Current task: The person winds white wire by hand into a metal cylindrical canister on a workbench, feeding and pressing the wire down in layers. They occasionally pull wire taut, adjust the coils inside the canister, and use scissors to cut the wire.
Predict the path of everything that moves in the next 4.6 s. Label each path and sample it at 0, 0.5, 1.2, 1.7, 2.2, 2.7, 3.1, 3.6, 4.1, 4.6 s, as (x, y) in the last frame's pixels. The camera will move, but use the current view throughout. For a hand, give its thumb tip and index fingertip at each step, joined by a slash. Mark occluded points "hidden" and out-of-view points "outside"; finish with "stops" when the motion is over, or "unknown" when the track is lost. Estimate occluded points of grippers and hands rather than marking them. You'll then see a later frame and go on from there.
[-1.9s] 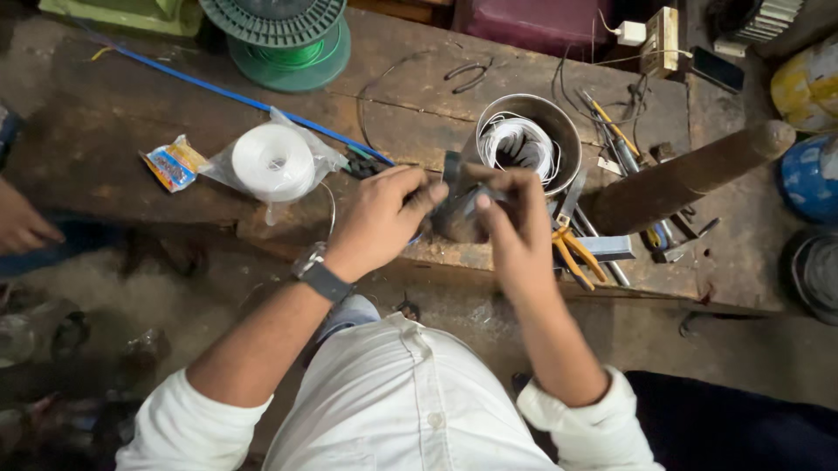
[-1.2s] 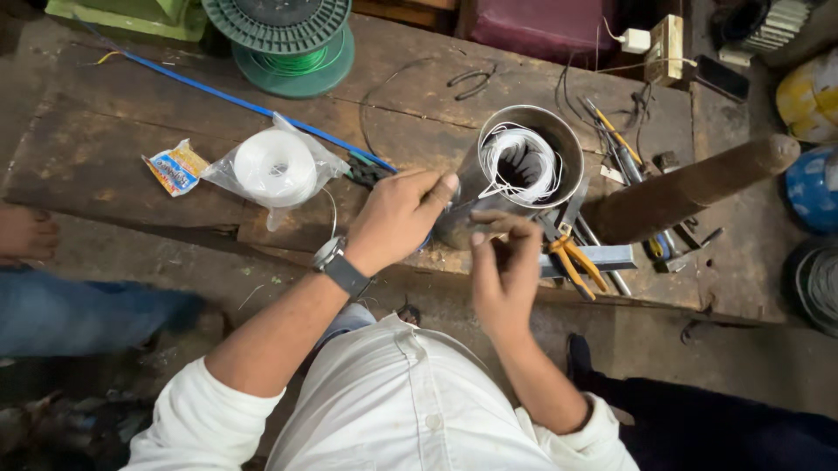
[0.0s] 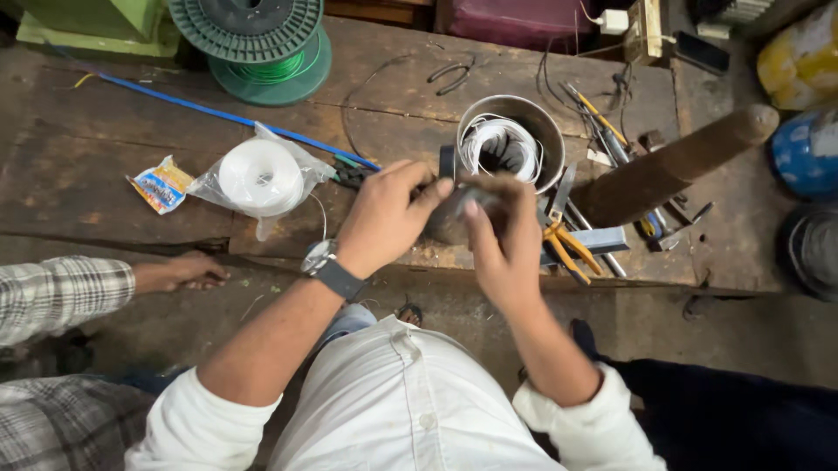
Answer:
black electrical tape roll: (448, 162) (475, 166) (452, 211) (481, 224) (515, 239) (419, 226) (360, 284) (368, 281) (356, 251) hidden
blue cable with black taped end: (327, 148) (327, 152) (326, 211) (323, 232) (318, 239) (311, 226) (311, 226) (337, 241) (314, 235) (319, 243)
left hand: (444, 186)/(425, 189) (424, 217)/(448, 195) (455, 181)/(449, 164) (468, 178)/(454, 188) (461, 203)/(462, 181) (394, 239)/(400, 205) (340, 253)/(344, 252) (315, 242)/(322, 243) (319, 235)/(337, 222) (322, 254)/(324, 237)
right hand: (470, 204)/(486, 181) (492, 182)/(498, 166) (450, 217)/(446, 189) (514, 274)/(495, 248) (522, 253)/(520, 259) (413, 260)/(425, 250) (361, 314)/(376, 304) (361, 302)/(372, 303) (354, 268)/(365, 265) (350, 223)/(372, 206)

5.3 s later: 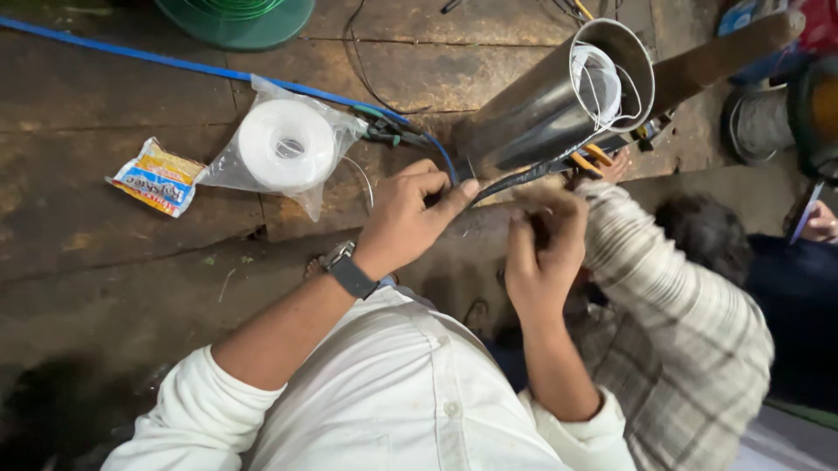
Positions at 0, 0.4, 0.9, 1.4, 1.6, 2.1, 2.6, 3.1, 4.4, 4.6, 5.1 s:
black electrical tape roll: hidden (480, 225) (476, 226) (465, 169) (468, 194) (461, 170) (480, 174) (489, 214) (501, 210) (516, 164) (519, 211)
blue cable with black taped end: (443, 199) (438, 202) (452, 196) (440, 195) (448, 199) (445, 189) (448, 197) (456, 192) (468, 174) (469, 186) (478, 172)
left hand: (472, 190)/(442, 201) (458, 214)/(457, 191) (476, 194)/(451, 210) (471, 184)/(443, 193) (475, 199)/(449, 206) (472, 188)/(439, 211) (476, 210)/(462, 191) (471, 197)/(467, 183) (485, 189)/(475, 175) (499, 201)/(486, 184) (496, 187)/(487, 165)
right hand: (514, 215)/(533, 200) (505, 221)/(521, 208) (483, 221)/(496, 216) (506, 201)/(518, 199) (478, 227)/(490, 216) (504, 211)/(519, 203) (511, 204)/(525, 185) (508, 214)/(523, 203) (518, 207)/(536, 202) (533, 202)/(548, 181) (540, 203)/(556, 190)

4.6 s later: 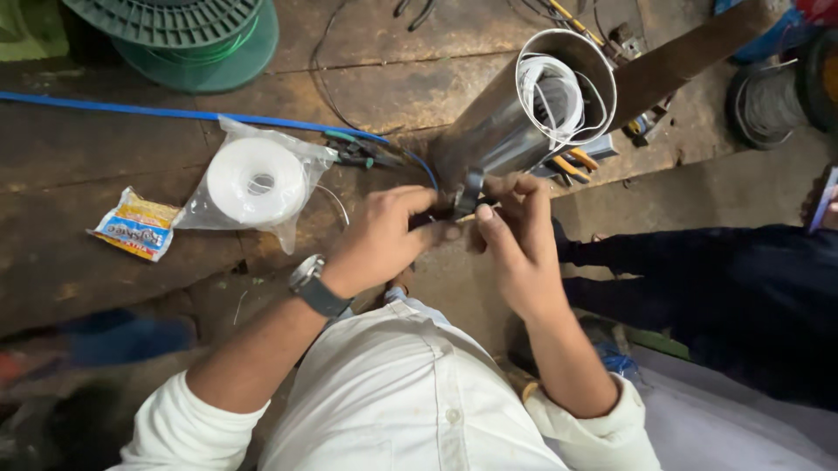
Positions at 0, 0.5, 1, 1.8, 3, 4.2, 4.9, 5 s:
black electrical tape roll: (470, 188) (479, 235) (476, 225) (487, 210) (505, 211) (516, 195) (527, 174) (543, 161)
blue cable with black taped end: (426, 213) (432, 200) (429, 179) (400, 156) (433, 170) (466, 242) (502, 240) (524, 252)
left hand: (453, 228)/(442, 210) (445, 216)/(439, 192) (463, 185)/(448, 200) (485, 201)/(458, 196) (502, 171)/(477, 184) (509, 155)/(478, 175) (544, 163)/(509, 161) (564, 189)/(547, 166)
right hand: (491, 226)/(504, 203) (499, 225)/(515, 211) (475, 227)/(490, 207) (492, 222)/(508, 211) (501, 211)/(511, 192) (511, 195)/(521, 175) (538, 179)/(548, 163) (574, 141)/(577, 128)

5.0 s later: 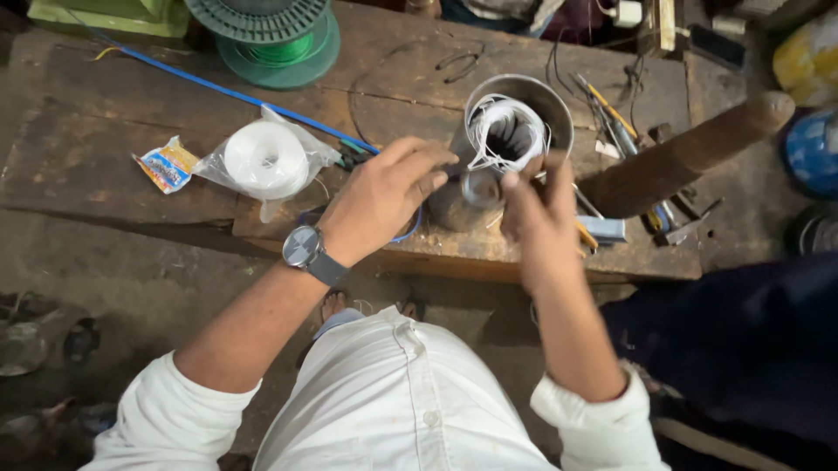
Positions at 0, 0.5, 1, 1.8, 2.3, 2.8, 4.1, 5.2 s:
black electrical tape roll: (482, 187) (462, 142) (483, 189) (458, 189) (482, 373) (540, 222) hidden hidden
blue cable with black taped end: (399, 237) (324, 242) (315, 210) (326, 203) (350, 193) (425, 214) (285, 101) (385, 169)
left hand: (443, 183)/(445, 166) (467, 160)/(446, 169) (449, 185)/(456, 168) (465, 163)/(463, 152) (483, 163)/(462, 170) (444, 190)/(449, 172) (484, 175)/(519, 143) (499, 174)/(505, 162)
right hand: (511, 172)/(524, 166) (469, 202)/(480, 185) (491, 181)/(512, 172) (468, 195)/(455, 179) (527, 341)/(500, 350) (552, 211)/(563, 185) (385, 141)/(387, 105) (533, 118)/(543, 75)

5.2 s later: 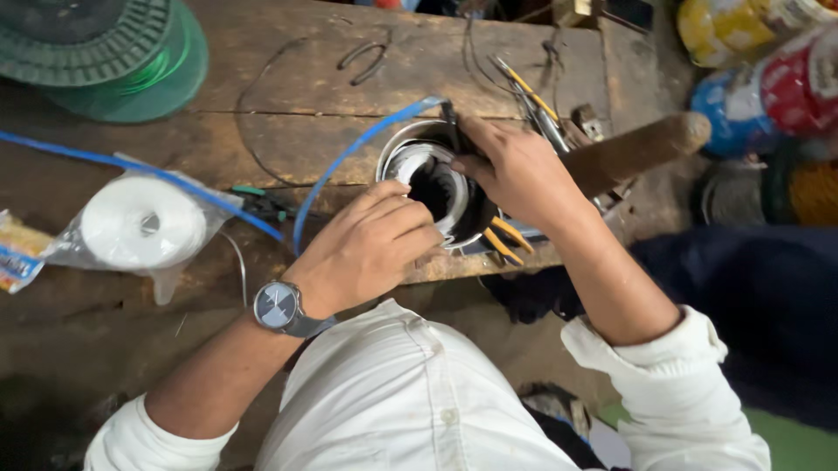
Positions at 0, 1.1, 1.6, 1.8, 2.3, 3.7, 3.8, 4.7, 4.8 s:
blue cable with black taped end: (296, 249) (281, 343) (372, 348) (386, 363) (370, 339) (344, 269) (346, 267) (306, 319) (310, 319)
left hand: (427, 253)/(433, 241) (396, 184)/(391, 178) (412, 177)/(442, 110) (448, 216)/(439, 188) (421, 237)/(440, 224) (198, 415)/(199, 413) (175, 402)/(178, 402) (193, 315)/(175, 319) (187, 310)/(174, 320)
right hand: (457, 164)/(461, 114) (437, 160)/(450, 117) (460, 175)/(464, 132) (482, 242)/(457, 196) (464, 250)/(462, 213) (461, 259)/(449, 217) (458, 257)/(450, 216) (470, 248)/(473, 211) (475, 251)/(480, 212)

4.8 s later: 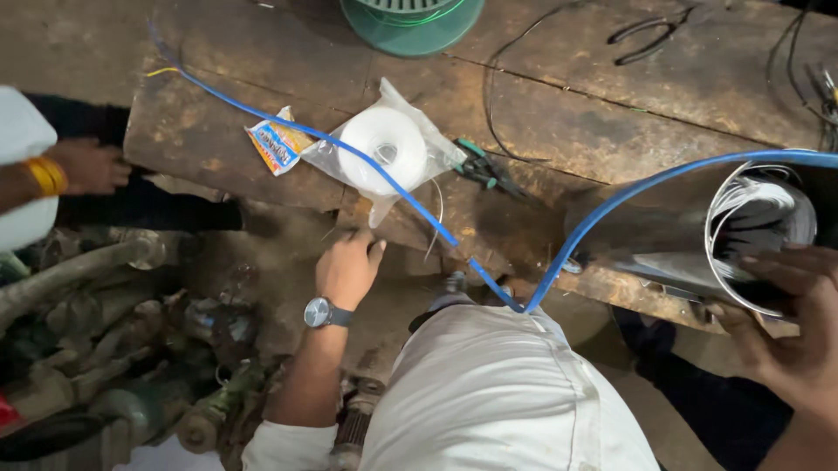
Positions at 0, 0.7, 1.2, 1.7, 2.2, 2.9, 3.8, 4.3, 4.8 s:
blue cable with black taped end: (526, 309) (525, 314) (543, 355) (543, 376) stops
white string roll in plastic bag: (381, 150) (381, 150) (381, 150) (381, 150) (381, 150) (465, 229) (470, 215) (463, 147) (467, 133)
left hand: (385, 239)/(371, 243) (436, 251)/(433, 247) (454, 251)/(427, 221) (588, 341)/(574, 325) (522, 282)/(514, 273) (542, 333)/(628, 351) (495, 297)/(514, 240) (483, 195)/(463, 162) (483, 194)/(499, 123)
right hand: (725, 308)/(760, 267) (721, 294)/(755, 267) (707, 287)/(754, 259) (563, 358)/(561, 309) (632, 375)/(628, 346) (748, 364)/(729, 373) outside outside outside

